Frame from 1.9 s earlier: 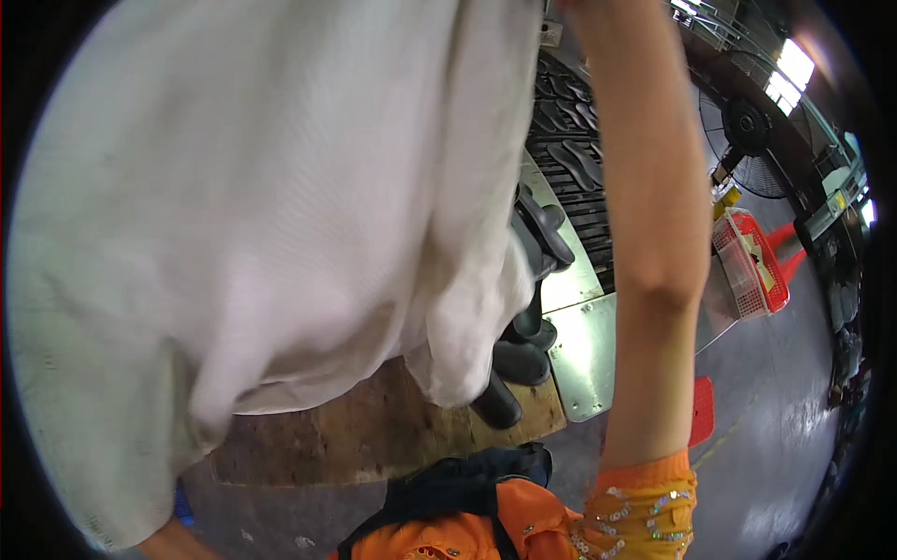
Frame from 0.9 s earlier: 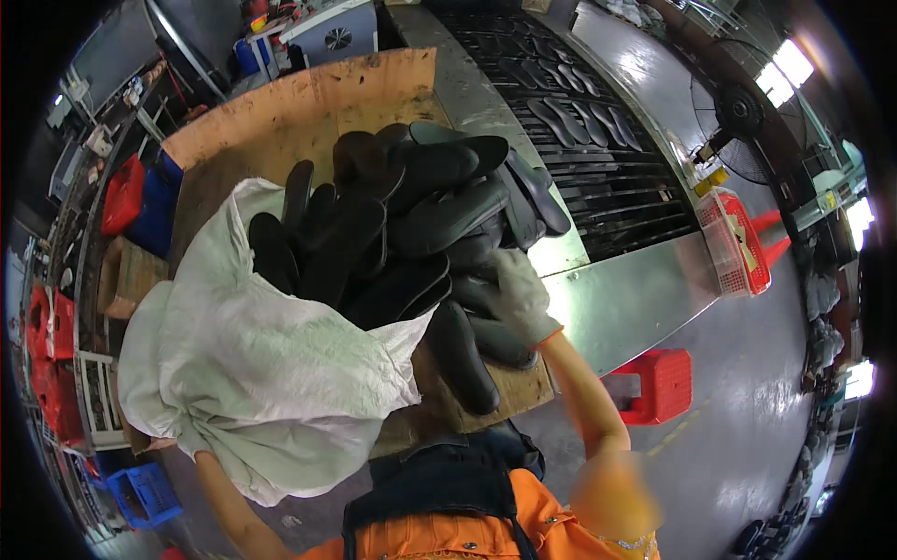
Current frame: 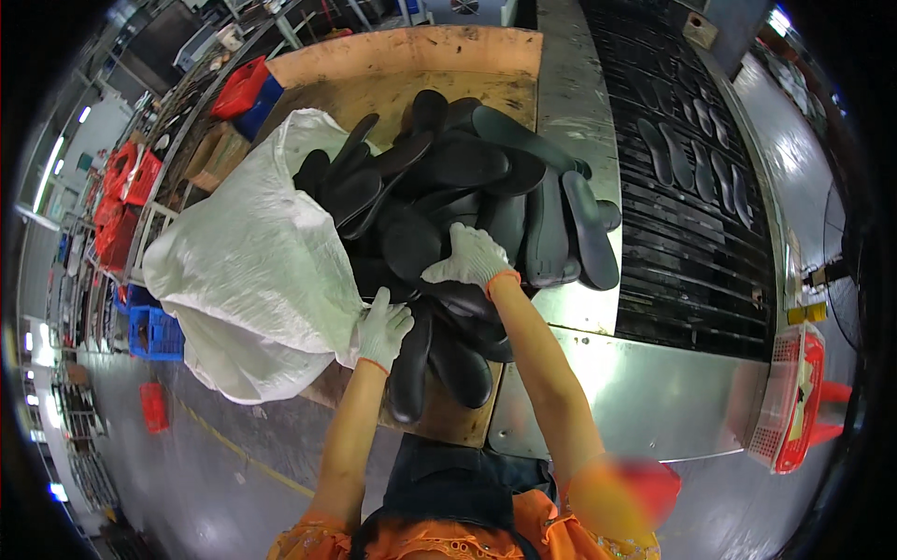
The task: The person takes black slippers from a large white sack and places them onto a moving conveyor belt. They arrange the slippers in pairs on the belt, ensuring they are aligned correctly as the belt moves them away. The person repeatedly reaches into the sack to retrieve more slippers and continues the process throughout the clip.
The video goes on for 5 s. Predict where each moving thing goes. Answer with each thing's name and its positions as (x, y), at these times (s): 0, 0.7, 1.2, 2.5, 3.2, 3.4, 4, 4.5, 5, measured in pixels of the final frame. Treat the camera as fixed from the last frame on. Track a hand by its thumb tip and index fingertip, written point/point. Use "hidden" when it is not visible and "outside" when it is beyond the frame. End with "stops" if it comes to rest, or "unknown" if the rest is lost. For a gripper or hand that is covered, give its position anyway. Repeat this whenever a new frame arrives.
bunch of black slipper soles: (455, 266) (595, 362) (577, 374) (645, 361) (718, 222) (716, 224) (724, 221) (721, 210) (715, 208)
left hand: (383, 289)/(395, 300) (449, 379)/(443, 356) (521, 407)/(495, 365) (585, 403)/(572, 370) (676, 236)/(662, 223) (667, 231)/(656, 220) (652, 227)/(644, 217) (649, 240)/(639, 217) (646, 270)/(640, 257)
right hand: (429, 276)/(459, 240) (573, 374)/(621, 338) (590, 379)/(622, 371) (631, 388)/(622, 366) (719, 232)/(717, 228) (725, 233)/(724, 228) (740, 252)/(750, 246) (698, 226)/(704, 214) (714, 219)/(715, 220)

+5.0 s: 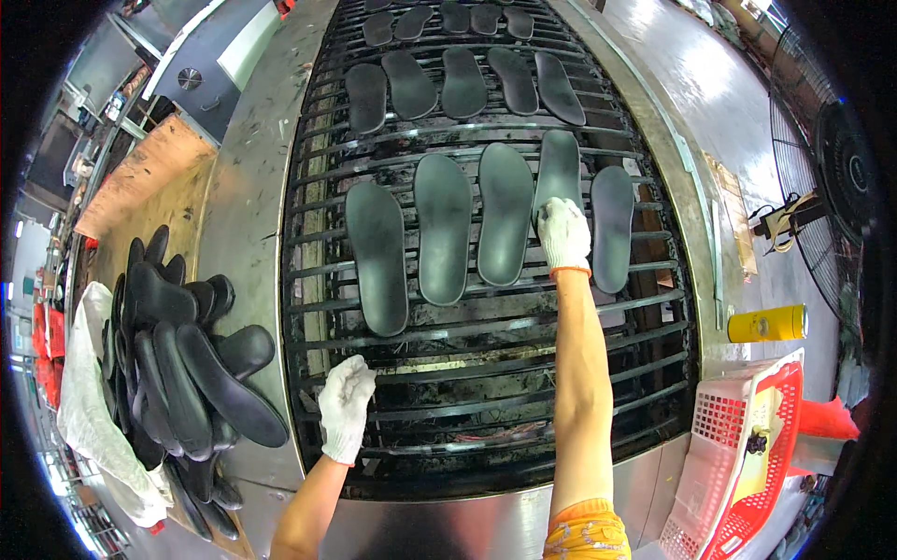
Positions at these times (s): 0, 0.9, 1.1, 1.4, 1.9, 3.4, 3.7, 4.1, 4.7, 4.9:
bunch of black slipper soles: (505, 213) (375, 204) stops
bunch of black slipper soles: (230, 386) (230, 386) (222, 386) (236, 394) (217, 413) (273, 494) (285, 506) (258, 516) (245, 521) (286, 504)
black slipper sole: hidden (180, 392) (179, 392) (194, 385) (198, 409) hidden hidden hidden hidden hidden
black slipper sole: (189, 503) (189, 503) (189, 503) (189, 503) (189, 503) (185, 495) (199, 490) (213, 517) (237, 495) hidden
left hand: (368, 380)/(360, 360) (266, 462)/(247, 447) (233, 442)/(194, 421) (233, 436)/(201, 413) (237, 456)/(216, 437) (201, 489)/(175, 474) (210, 502)/(183, 490) (212, 526)/(208, 510) (258, 496)/(250, 482) (231, 474)/(205, 449)
right hand: (544, 212)/(548, 211) (382, 455)/(391, 418) (289, 416)/(300, 369) (258, 394)/(263, 382) (251, 415)/(254, 394) (312, 510)/(314, 468) (322, 519)/(323, 483) (300, 536)/(294, 500) (290, 540)/(281, 512) (320, 522)/(319, 485)

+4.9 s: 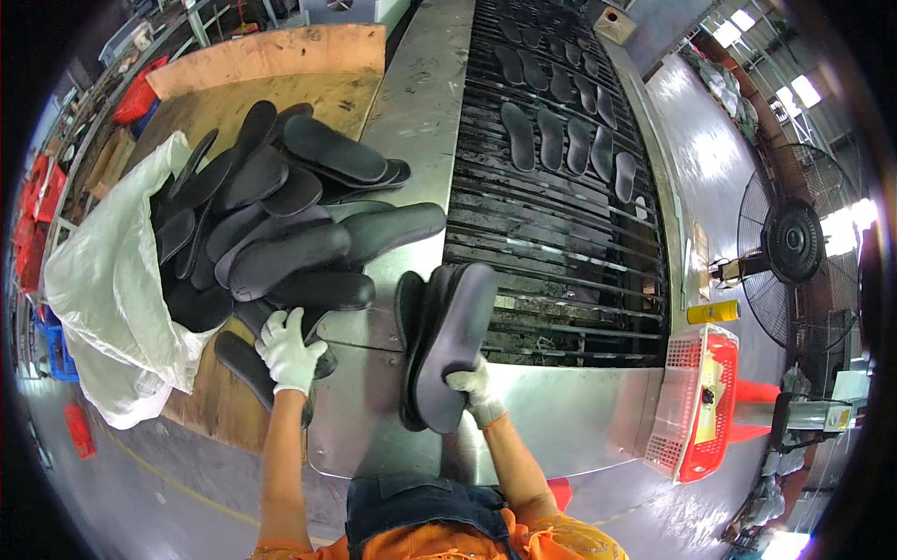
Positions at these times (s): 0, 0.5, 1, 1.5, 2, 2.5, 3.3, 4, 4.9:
bunch of black slipper soles: (448, 344) (572, 255) (591, 227) (604, 227) (610, 226) (607, 215) (610, 184) stops
black slipper sole: (290, 340) (423, 378) (523, 201) (533, 203) (528, 200) (535, 142) stops
bunch of black slipper soles: (336, 151) (336, 151) (336, 151) (336, 151) (336, 151) (336, 151) (336, 151) (337, 168) (406, 301)
black slipper sole: hidden hidden hidden hidden hidden hidden (288, 189) (301, 193) (324, 295)
left hand: (318, 347)/(300, 314) (393, 427)/(389, 400) (514, 244)/(496, 218) (520, 247)/(514, 221) (508, 252)/(506, 230) (504, 278)/(500, 256) (335, 297)/(318, 281) (273, 188)/(274, 191) (327, 328)/(328, 314)
right hand: (447, 380)/(446, 349) (558, 281)/(558, 261) (592, 234)/(590, 231) (604, 247)/(628, 230) (624, 243)/(637, 233) (571, 228)/(575, 213) (438, 233)/(446, 203) (353, 204)/(351, 181) (404, 330)/(413, 305)

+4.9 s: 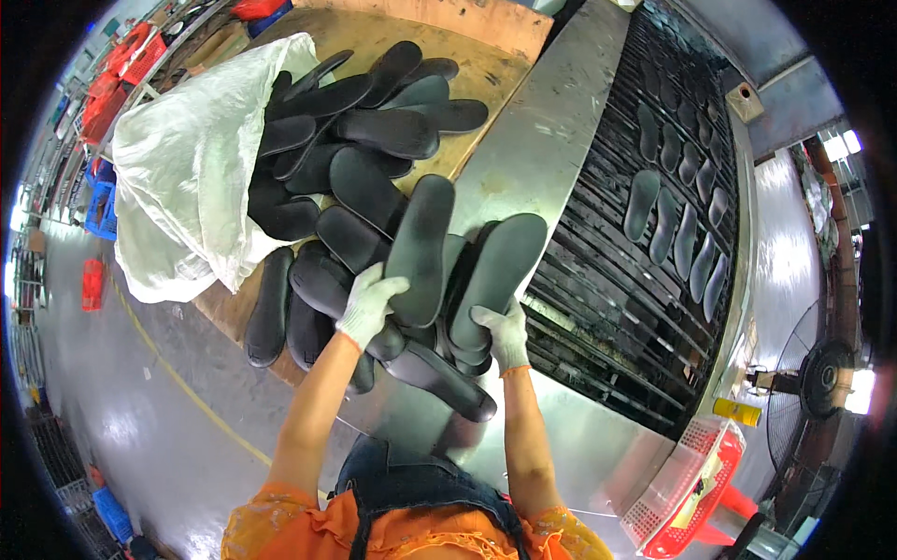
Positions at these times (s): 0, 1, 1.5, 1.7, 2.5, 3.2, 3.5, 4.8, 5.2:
bunch of black slipper soles: (493, 287) (638, 326) (645, 311) (652, 319) (658, 312) (675, 280) stops
black slipper sole: (419, 251) (585, 306) (601, 291) (607, 289) (614, 258) stops
bunch of black slipper soles: (442, 381) (442, 381) (442, 381) (442, 381) (442, 381) (425, 367) (465, 397) (372, 268) (384, 283)
left hand: (405, 283)/(411, 270) (551, 323)/(547, 313) (565, 309)/(564, 299) (558, 311)/(554, 294) (524, 343)/(523, 329) (401, 344)/(374, 320) (379, 336)/(332, 300) (348, 338)/(337, 313) (357, 333)/(348, 309)
right hand: (476, 313)/(491, 292) (624, 331)/(628, 322) (641, 323)/(646, 323) (658, 338)/(664, 338) (666, 342)/(682, 340) (438, 404)/(442, 362) (480, 421)/(473, 370) (389, 289)/(410, 245) (397, 312)/(419, 280)

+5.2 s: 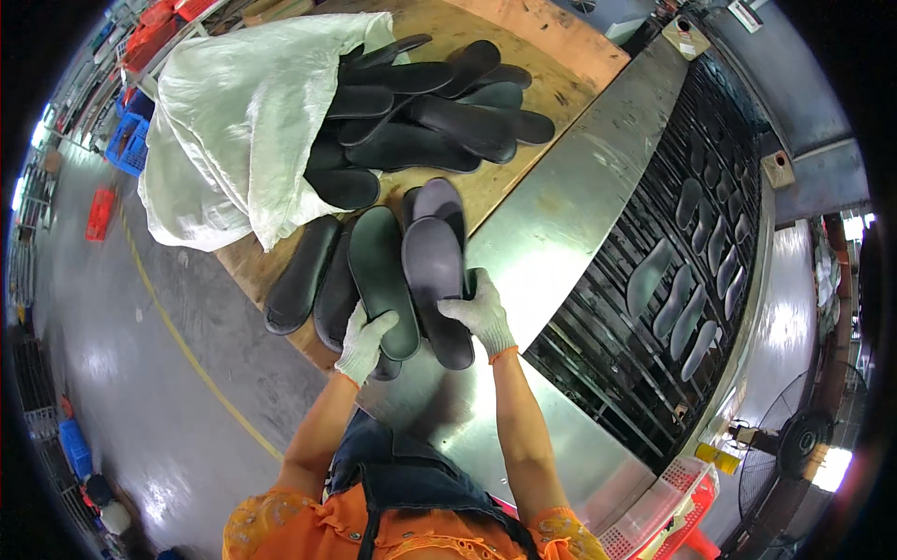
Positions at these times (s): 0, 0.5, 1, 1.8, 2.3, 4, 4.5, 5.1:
bunch of black slipper soles: (437, 273) (470, 288) (492, 316) (607, 393) (653, 397) (689, 366) stops
black slipper sole: (384, 280) (409, 285) (438, 289) (589, 358) (614, 345) (638, 304) stops
black slipper sole: (338, 287) (338, 287) (338, 287) (338, 287) (338, 287) (338, 287) (338, 287) (352, 272)
left hand: (393, 317)/(386, 291) (414, 320)/(407, 297) (430, 317)/(422, 294) (557, 374)/(560, 356) (585, 356)/(586, 340) (553, 342)/(553, 326) (449, 337)/(444, 320) (367, 327)/(335, 280)
right hand: (442, 304)/(465, 277) (472, 312)/(485, 282) (484, 329)/(504, 304) (585, 404)/(596, 383) (636, 406)/(649, 400) (559, 430)/(565, 404) (541, 407)/(554, 389) (377, 347)/(393, 300)

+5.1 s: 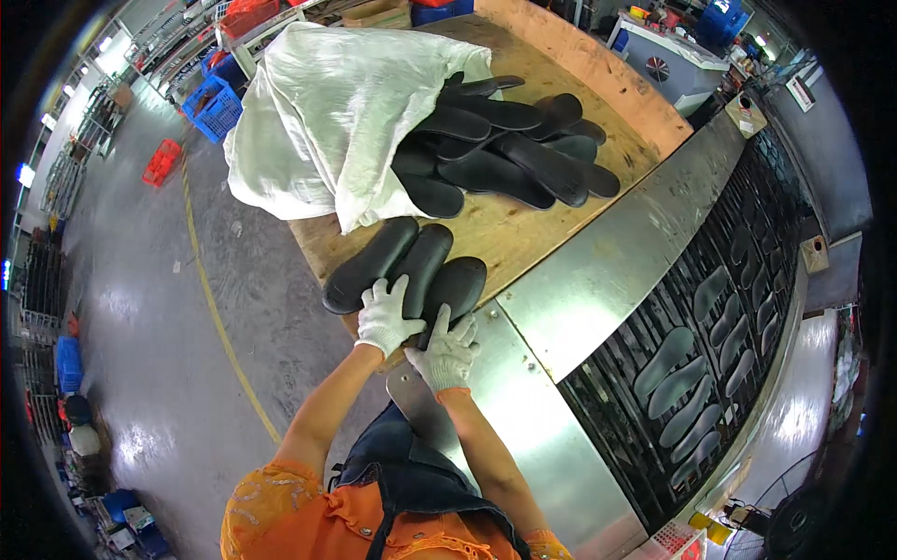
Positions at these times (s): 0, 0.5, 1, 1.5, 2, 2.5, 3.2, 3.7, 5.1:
bunch of black slipper soles: (451, 300) (482, 321) (466, 318) (465, 323) (473, 331) (505, 353) (519, 371) (522, 375) (639, 433)
black slipper sole: (419, 273) (436, 288) (436, 297) (445, 298) (455, 299) (490, 320) (522, 342) (520, 348) (643, 407)
black slipper sole: (370, 263) (370, 263) (370, 263) (380, 258) (410, 304) (461, 361) (478, 367) (480, 371) hidden
black slipper sole: (542, 168) (542, 168) (542, 168) (542, 168) (542, 168) (542, 168) (542, 168) (545, 178) (638, 388)
left hand: (420, 327)/(401, 276) (414, 328)/(418, 286) (418, 347)/(429, 322) (386, 299)/(378, 252) (415, 322)/(406, 303) (465, 341)/(470, 333) (505, 330)/(508, 319) (549, 201)/(546, 195) (606, 403)/(613, 382)
right hand: (423, 348)/(450, 308) (470, 352)/(492, 307) (456, 338)/(474, 328) (458, 344)/(461, 334) (461, 356)/(464, 344) (499, 381)/(502, 367) (503, 394)/(515, 384) (511, 398)/(520, 387) (625, 444)/(632, 435)

